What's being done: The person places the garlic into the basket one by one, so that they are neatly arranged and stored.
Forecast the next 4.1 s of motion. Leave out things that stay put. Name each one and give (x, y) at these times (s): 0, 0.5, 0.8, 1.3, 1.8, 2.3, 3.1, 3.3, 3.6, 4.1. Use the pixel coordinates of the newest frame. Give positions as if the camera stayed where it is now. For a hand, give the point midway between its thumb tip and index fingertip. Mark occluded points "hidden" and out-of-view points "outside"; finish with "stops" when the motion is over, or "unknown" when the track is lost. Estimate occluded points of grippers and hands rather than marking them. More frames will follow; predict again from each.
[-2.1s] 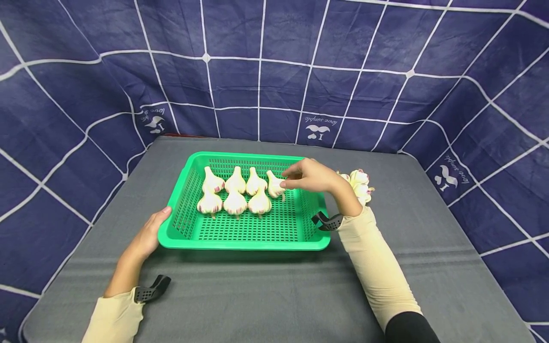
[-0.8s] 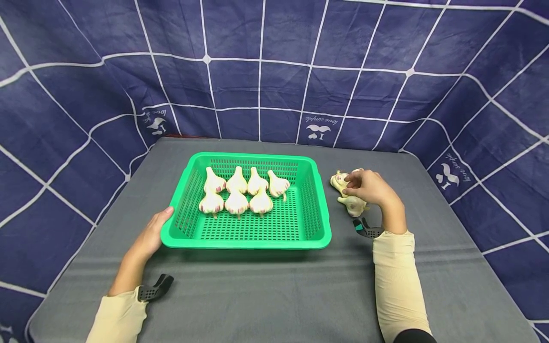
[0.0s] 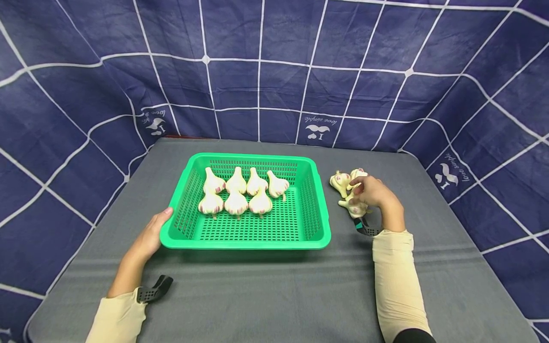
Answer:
white garlic bulb: (356, 207) (355, 210) (352, 211) (348, 205) (345, 201) (347, 193) (347, 190) (348, 189) (348, 186) (349, 180)
right hand: (349, 195) (348, 205) (347, 207) (342, 206) (340, 202) (343, 192) (343, 188) (344, 187) (345, 184) (347, 178)

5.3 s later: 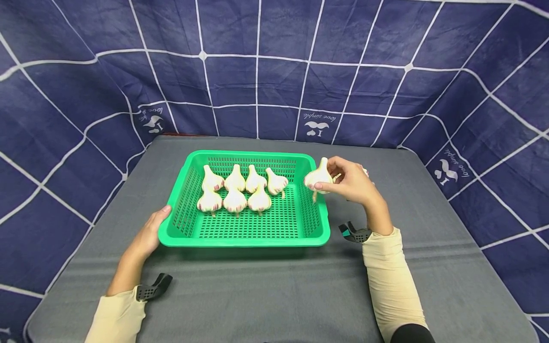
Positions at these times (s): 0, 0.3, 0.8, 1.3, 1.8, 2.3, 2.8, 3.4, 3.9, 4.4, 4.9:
white garlic bulb: (319, 178) (307, 183) (295, 179) (278, 185) (279, 194) (283, 199) stops
right hand: (319, 181) (307, 187) (295, 183) (277, 186) (277, 195) (276, 200) (281, 204) (280, 196) (285, 188) (290, 183) (305, 173)

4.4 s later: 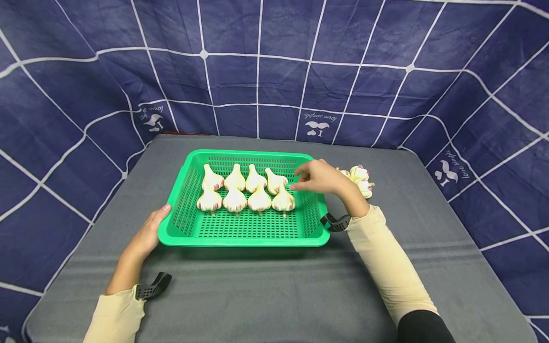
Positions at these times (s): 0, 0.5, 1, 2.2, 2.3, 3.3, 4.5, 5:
right hand: (290, 183) (305, 173) (324, 171) (360, 186) (360, 186) (363, 193) stops

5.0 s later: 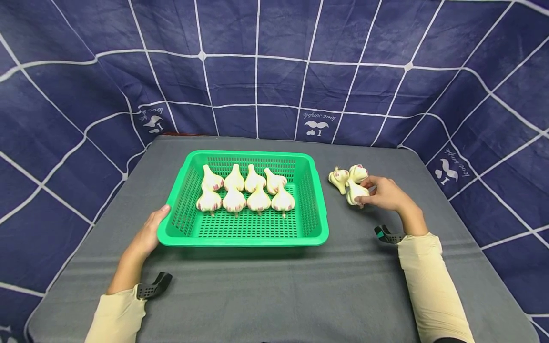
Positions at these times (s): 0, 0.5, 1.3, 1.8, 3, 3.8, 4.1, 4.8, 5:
white garlic bulb: (358, 194) (356, 186) (352, 177) (346, 171) (315, 167) (281, 171) (269, 173) (242, 175) (235, 183)
right hand: (358, 194) (356, 184) (353, 177) (347, 172) (314, 166) (281, 170) (269, 172) (242, 173) (234, 180)

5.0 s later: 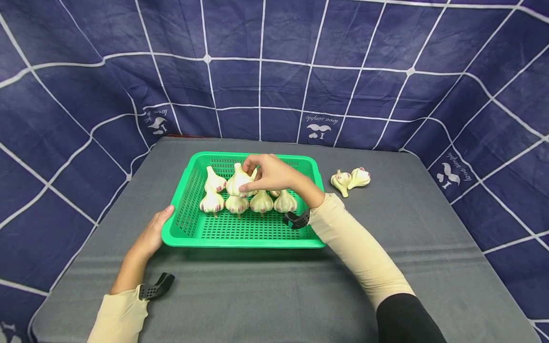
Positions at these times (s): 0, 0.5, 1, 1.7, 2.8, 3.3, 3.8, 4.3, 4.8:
white garlic bulb: (239, 184) (218, 191) (207, 207) (205, 217) (207, 224) stops
right hand: (238, 182) (217, 191) (204, 203) (204, 215) (207, 219) (208, 215) (226, 202) (244, 200) (261, 188)

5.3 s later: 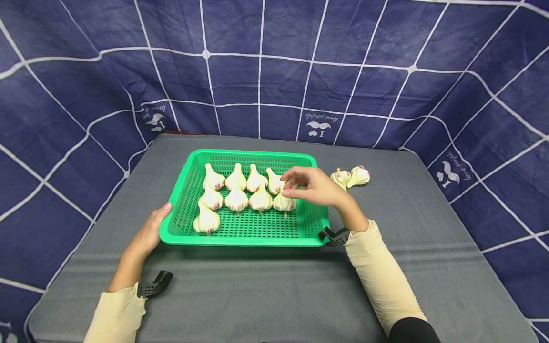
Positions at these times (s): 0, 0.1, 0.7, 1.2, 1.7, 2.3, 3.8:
right hand: (279, 189) (284, 189) (311, 178) (334, 167) (344, 170) (348, 177) (338, 181)

